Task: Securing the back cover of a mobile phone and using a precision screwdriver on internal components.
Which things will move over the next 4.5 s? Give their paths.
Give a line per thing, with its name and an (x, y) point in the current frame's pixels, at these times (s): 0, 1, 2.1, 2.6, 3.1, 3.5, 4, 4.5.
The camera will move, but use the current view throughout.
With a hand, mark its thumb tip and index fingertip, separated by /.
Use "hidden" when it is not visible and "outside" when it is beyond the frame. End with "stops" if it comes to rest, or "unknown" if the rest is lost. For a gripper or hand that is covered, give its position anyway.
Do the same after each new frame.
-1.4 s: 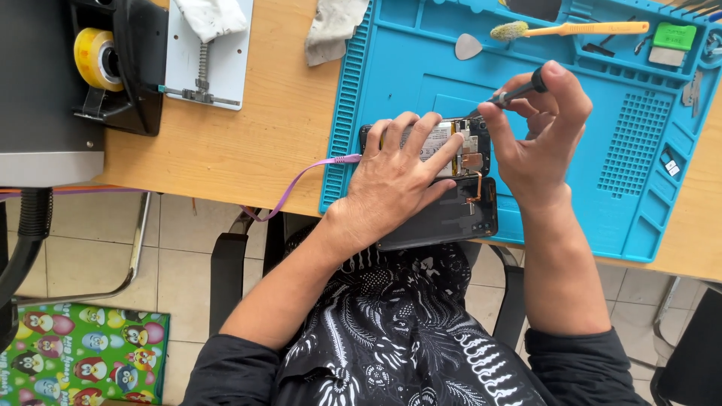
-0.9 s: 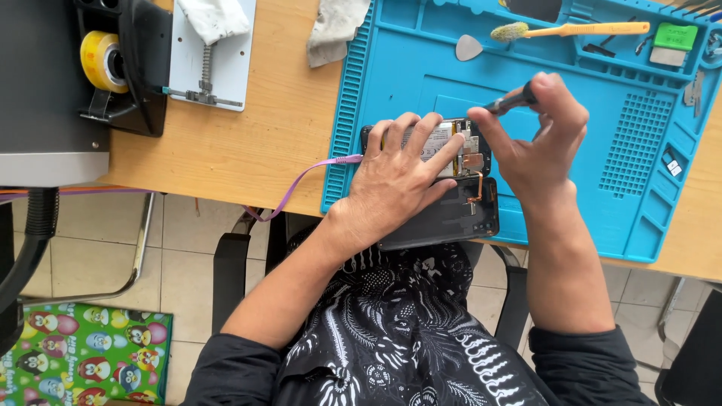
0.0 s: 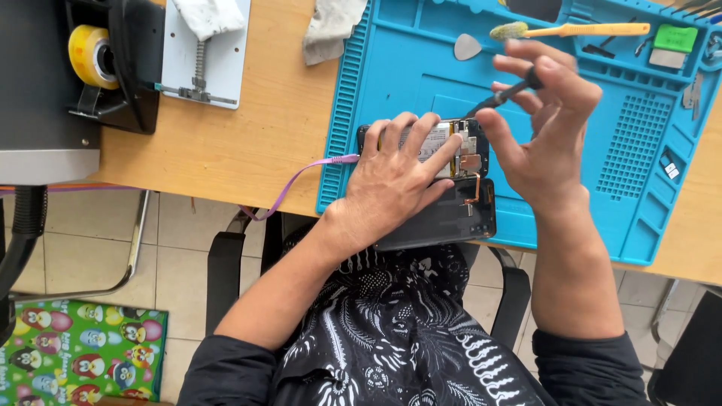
silver precision screwdriver with black cap: (504, 95) (509, 93) (586, 186) (592, 216) (592, 215) (583, 205) (570, 182) (519, 133)
left hand: (450, 178)/(455, 136) (450, 181)/(452, 137) (500, 206)/(482, 201) (537, 237)/(538, 229) (546, 230)/(549, 218) (518, 212)/(519, 202) (498, 200)/(500, 155) (440, 170)/(439, 130)
right hand: (483, 106)/(538, 75) (478, 102)/(539, 72) (595, 193)/(668, 181) (604, 226)/(668, 215) (604, 227)/(661, 216) (583, 213)/(661, 212) (569, 182)/(674, 191) (498, 144)/(574, 114)

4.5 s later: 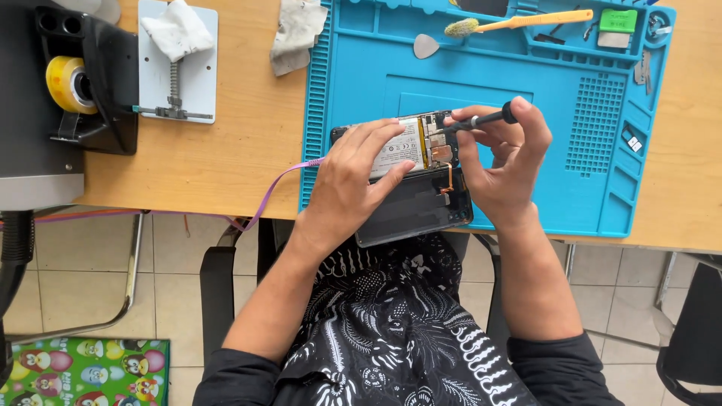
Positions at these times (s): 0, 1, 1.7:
silver precision screwdriver with black cap: (477, 121) (466, 117) (459, 125)
left hand: (410, 162)/(405, 125) (390, 189)/(387, 165) (329, 164)/(326, 153)
right hand: (461, 133)/(521, 96) (439, 133)/(486, 92) (438, 127)/(463, 119)

